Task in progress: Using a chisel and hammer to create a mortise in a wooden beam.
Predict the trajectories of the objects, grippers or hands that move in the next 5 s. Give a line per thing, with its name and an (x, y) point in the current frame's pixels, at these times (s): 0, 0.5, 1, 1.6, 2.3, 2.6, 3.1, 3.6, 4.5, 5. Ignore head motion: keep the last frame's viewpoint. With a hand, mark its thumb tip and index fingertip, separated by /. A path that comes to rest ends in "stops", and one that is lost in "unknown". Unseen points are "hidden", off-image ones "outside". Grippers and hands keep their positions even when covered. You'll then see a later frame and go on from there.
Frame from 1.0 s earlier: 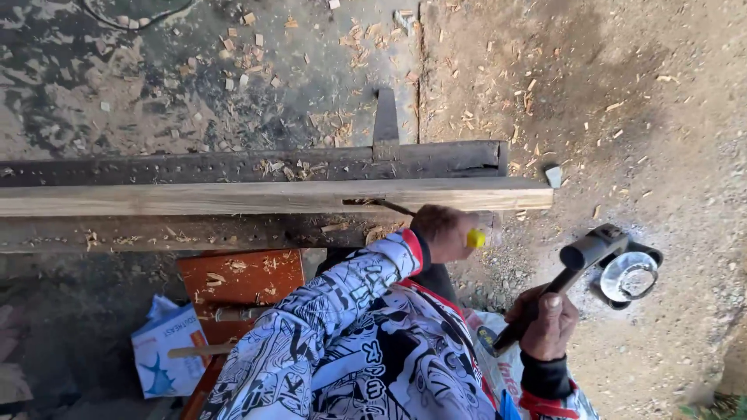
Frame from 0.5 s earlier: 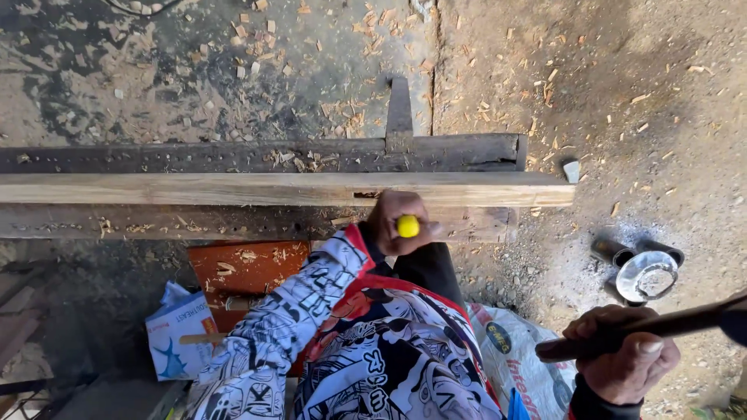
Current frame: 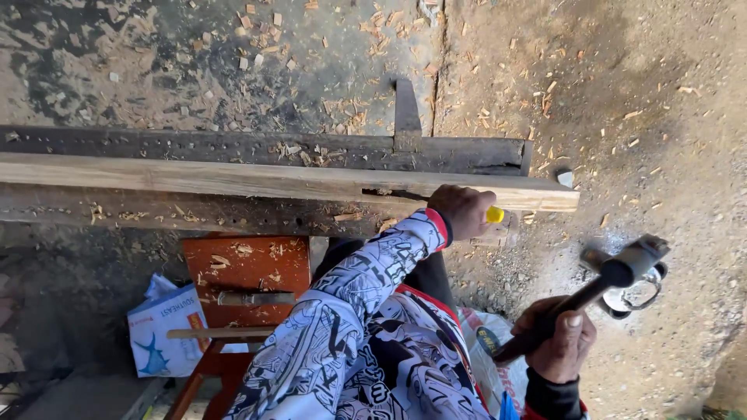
chisel with yellow handle: (444, 203) (429, 197) (391, 208) (447, 211) (432, 206) (434, 209) (437, 210) (418, 211) (401, 272) (413, 251)
claw hammer: (580, 299) (481, 243) (492, 263) (551, 282) (645, 315) (639, 322) (542, 279) (465, 270) (532, 269) (569, 328)
left hand: (490, 220)/(485, 209) (467, 209)/(470, 196) (423, 222)/(434, 205) (491, 234)/(495, 223) (476, 227)/(475, 212) (475, 233)/(468, 218) (477, 228)/(472, 212) (456, 230)/(455, 215) (419, 272)/(420, 268) (452, 283)/(452, 267)
right hand: (577, 321)/(544, 311) (463, 277)/(473, 281) (464, 285)/(473, 289) (513, 293)/(520, 298) (584, 301)/(591, 306) (584, 301)/(594, 310) (494, 277)/(504, 278) (445, 291)/(452, 292) (493, 287)/(502, 288) (515, 331)/(522, 330)

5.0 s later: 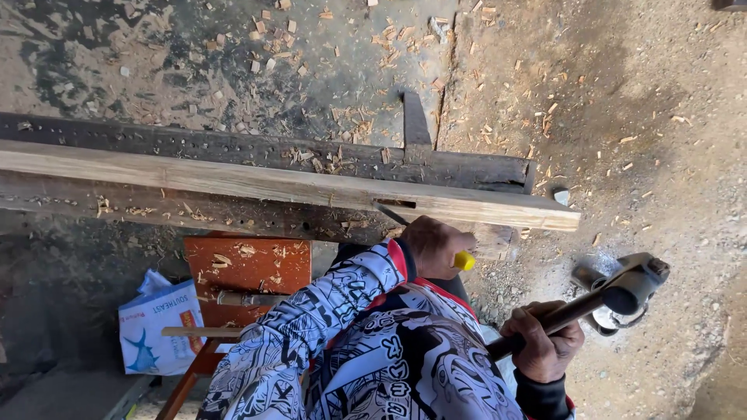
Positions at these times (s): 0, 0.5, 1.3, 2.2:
chisel with yellow handle: (425, 236) (412, 192) (383, 220) (368, 202)
claw hammer: (574, 310) (558, 315) (475, 251) (440, 246)
left hand: (462, 267)/(462, 252) (447, 199)/(438, 196) (408, 231)/(404, 228) (366, 189)/(380, 197)
right hand: (522, 314)/(529, 313) (513, 324)/(522, 324) (475, 287)/(475, 284) (433, 288)/(431, 259)

